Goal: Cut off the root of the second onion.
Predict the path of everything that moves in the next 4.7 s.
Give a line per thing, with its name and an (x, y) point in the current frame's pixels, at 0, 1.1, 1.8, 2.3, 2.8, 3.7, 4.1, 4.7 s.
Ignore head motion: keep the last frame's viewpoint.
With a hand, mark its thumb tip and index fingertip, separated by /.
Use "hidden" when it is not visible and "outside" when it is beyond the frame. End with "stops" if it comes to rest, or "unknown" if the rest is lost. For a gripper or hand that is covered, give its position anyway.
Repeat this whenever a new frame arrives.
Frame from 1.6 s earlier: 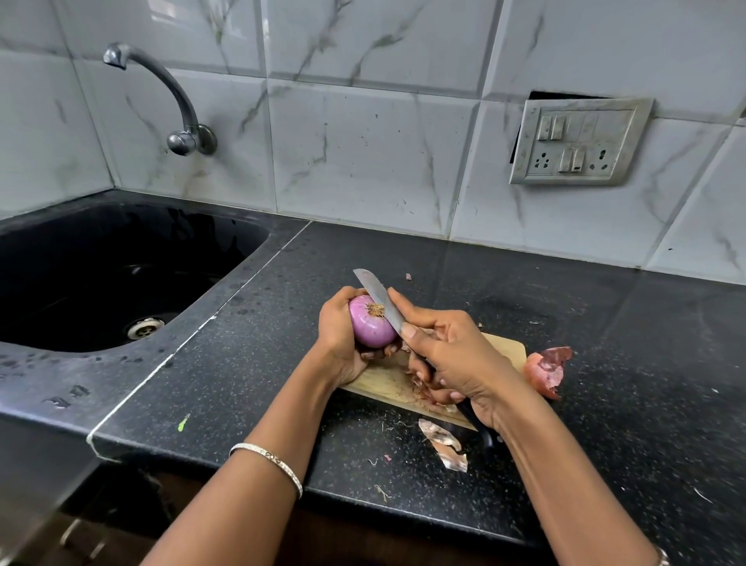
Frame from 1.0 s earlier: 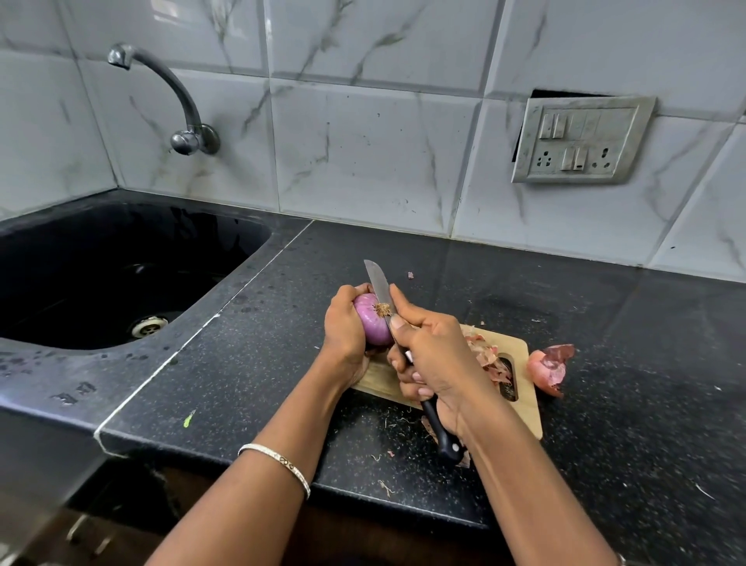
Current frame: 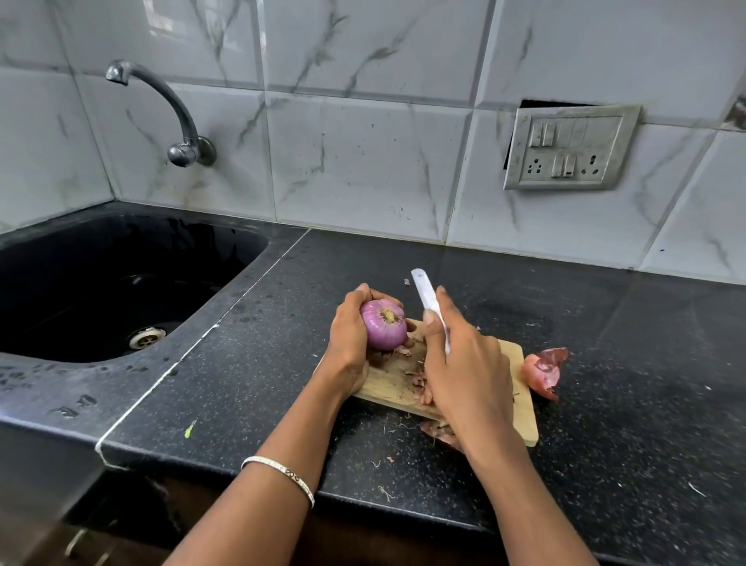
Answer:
large peeled red onion: (384, 324) (373, 331) (372, 324) (365, 325) (370, 329) (370, 328) (374, 328) (379, 324)
black-handled knife: (438, 321) (398, 328) (407, 331) (395, 338) (395, 341) (392, 353) (395, 355) (406, 344)
left hand: (366, 285)/(398, 309) (354, 272)/(398, 305) (336, 270)/(386, 310) (334, 271)/(385, 300) (343, 275)/(393, 308) (350, 279)/(385, 313) (354, 281)/(380, 315) (358, 286)/(389, 309)
right hand: (434, 310)/(443, 281) (401, 321)/(391, 288) (409, 317)/(399, 287) (395, 340)/(385, 310) (394, 342)/(384, 312) (392, 331)/(386, 301) (393, 332)/(387, 303) (408, 324)/(404, 292)

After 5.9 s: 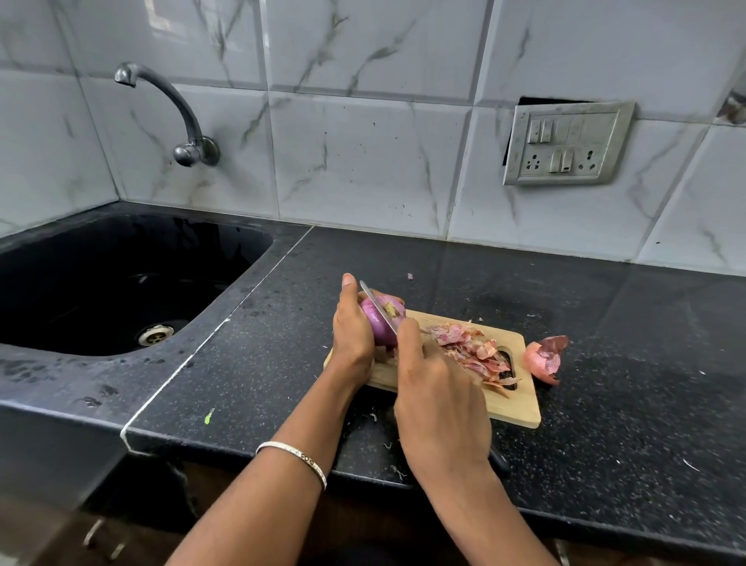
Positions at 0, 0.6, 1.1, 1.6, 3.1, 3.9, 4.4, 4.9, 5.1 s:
black-handled knife: (390, 322) (395, 323) (396, 322) (402, 321) (404, 296) (445, 304) (468, 317) (455, 306) (456, 304)
left hand: (352, 274)/(403, 312) (361, 277)/(407, 317) (355, 267)/(409, 323) (349, 262)/(407, 320) (355, 267)/(409, 313) (354, 261)/(409, 310) (358, 262)/(408, 300) stops
right hand: (404, 374)/(403, 327) (412, 378)/(412, 336) (426, 385)/(419, 345) (443, 358)/(429, 328) (401, 317)/(404, 319) (402, 322)/(412, 320) (446, 331)/(440, 321) (405, 326)/(423, 305) (403, 328)/(424, 303)

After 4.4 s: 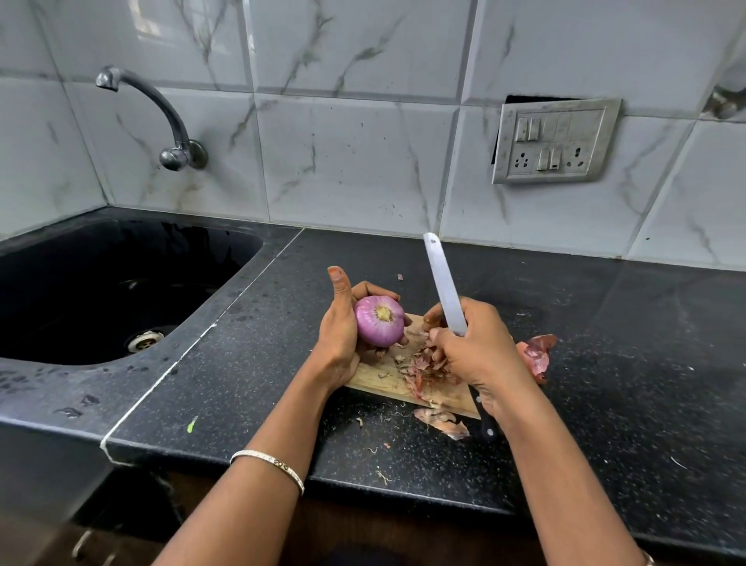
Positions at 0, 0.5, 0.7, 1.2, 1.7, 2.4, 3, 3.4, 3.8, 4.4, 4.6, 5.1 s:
large peeled red onion: (380, 321) (380, 319) (380, 319) (377, 317) (383, 321) (384, 322) (382, 328) (380, 330) (384, 327) (415, 294) (412, 298) (380, 315)
black-handled knife: (455, 317) (440, 307) (441, 305) (421, 282) (421, 287) (436, 291) (423, 296) (421, 300) (428, 290) (462, 324) (460, 327) (466, 356)
left hand: (342, 264)/(394, 302) (344, 267)/(394, 299) (343, 265)/(396, 299) (342, 271)/(390, 299) (345, 268)/(395, 300) (351, 267)/(402, 300) (347, 270)/(393, 306) (344, 271)/(393, 305) (348, 272)/(402, 311) (410, 307)/(414, 301) (409, 310)/(407, 290) (400, 330)/(382, 282)
right hand: (433, 332)/(426, 323) (390, 328)/(409, 306) (389, 330)/(409, 305) (395, 319)/(404, 302) (402, 317)/(401, 302) (388, 322)/(412, 306) (396, 322)/(398, 304) (396, 327)/(401, 310) (382, 321)/(401, 301) (416, 308)/(427, 281) (419, 318)/(424, 286) (457, 348)/(438, 341)

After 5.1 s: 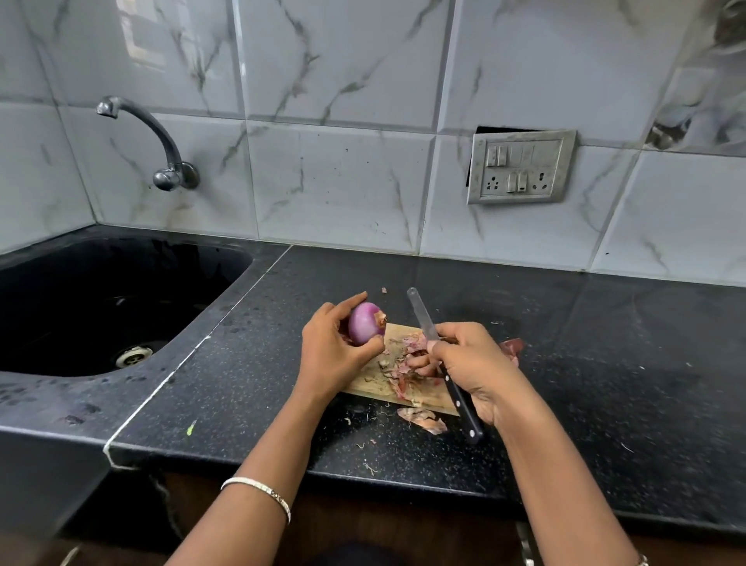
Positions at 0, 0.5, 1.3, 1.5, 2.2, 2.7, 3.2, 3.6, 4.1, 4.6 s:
large peeled red onion: (366, 323) (375, 335) (376, 335) (375, 334) stops
black-handled knife: (443, 359) (410, 353) (395, 333) (393, 328) (387, 313) (388, 322) (390, 332) (391, 334) stops
left hand: (384, 337)/(367, 294) (398, 361)/(382, 311) (395, 357)/(386, 313) (392, 355)/(385, 314) (393, 347)/(381, 312) (387, 345)/(379, 312) stops
right hand: (435, 352)/(418, 347) (414, 362)/(410, 334) (412, 363)/(410, 316) (412, 360)/(408, 310) (403, 355)/(402, 305) (404, 360)/(403, 316) (409, 373)/(405, 326) (410, 368)/(407, 319) stops

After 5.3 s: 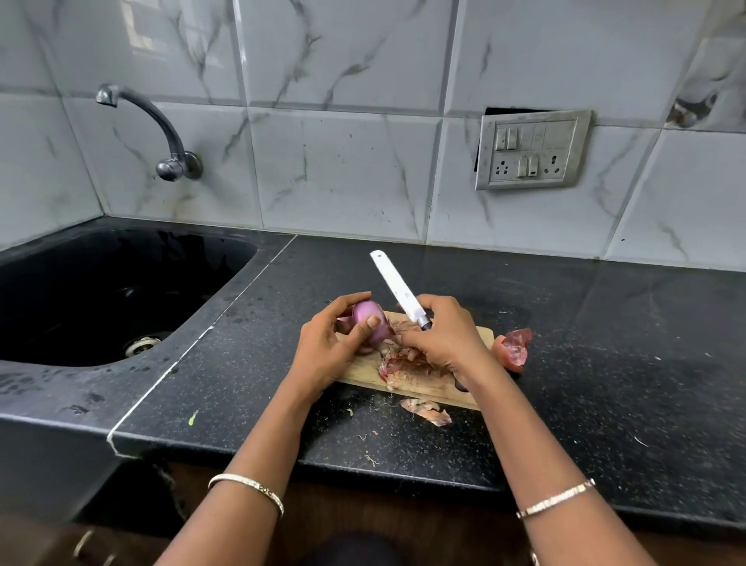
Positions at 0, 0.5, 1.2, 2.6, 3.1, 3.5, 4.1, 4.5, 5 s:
large peeled red onion: (369, 321) (368, 322) (364, 321) (358, 322) (357, 319) (333, 310) (321, 325) (333, 326) (325, 330)
black-handled knife: (410, 303) (385, 304) (384, 297) (395, 302) (424, 291) (445, 296) (376, 322) (449, 304) (566, 362)
left hand: (377, 320)/(371, 296) (385, 337)/(373, 298) (378, 341)/(367, 303) (374, 338)/(361, 292) (372, 333)/(357, 287) (362, 307)/(332, 289) (353, 327)/(321, 305) (352, 317)/(332, 309) (414, 345)/(392, 322)
right hand: (400, 338)/(402, 315) (393, 329)/(387, 335) (390, 322)/(394, 330) (381, 323)/(384, 327) (396, 305)/(397, 309) (442, 325)/(438, 311) (371, 347)/(389, 338) (446, 324)/(437, 316) (570, 379)/(580, 377)

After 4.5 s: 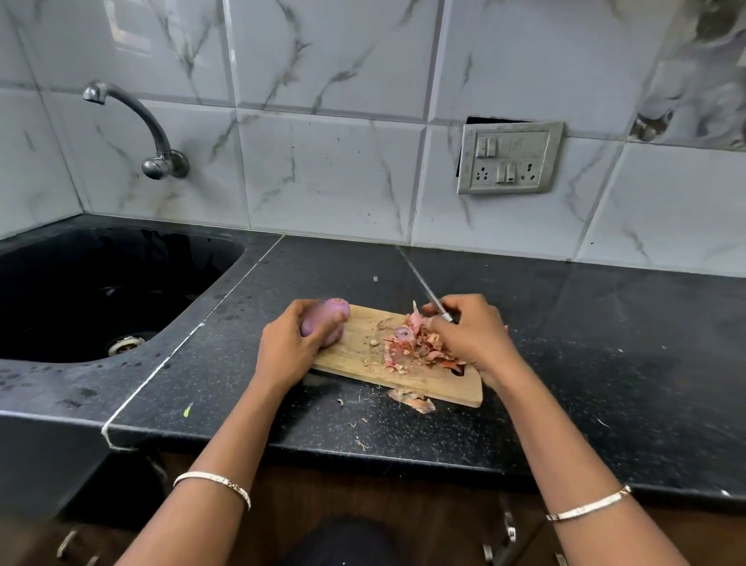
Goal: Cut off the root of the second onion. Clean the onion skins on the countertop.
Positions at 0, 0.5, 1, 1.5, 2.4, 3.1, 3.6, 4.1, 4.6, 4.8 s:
black-handled knife: (434, 299) (537, 352) (550, 377) (563, 405) stops
pile of onion skins: (415, 344) (415, 344) (415, 344) (415, 344) (414, 349) (419, 330) (441, 316) (655, 408) outside outside
large curled pink onion peel: (492, 340) (492, 340) (489, 343) (450, 350) (426, 355) (424, 311) (448, 301) (611, 343) outside outside
left hand: (342, 313)/(322, 306) (401, 338)/(381, 317) (426, 422)/(377, 327) (415, 382)/(376, 318) (403, 380)/(374, 332) (399, 370)/(393, 347) (414, 351)/(405, 333) (563, 411)/(548, 381) outside outside
right hand: (430, 319)/(423, 311) (543, 370)/(552, 368) (459, 355)/(482, 316) (419, 324)/(433, 288) (433, 353)/(435, 314) (411, 359)/(417, 340) (427, 344)/(433, 331) (585, 411)/(582, 387) outside outside

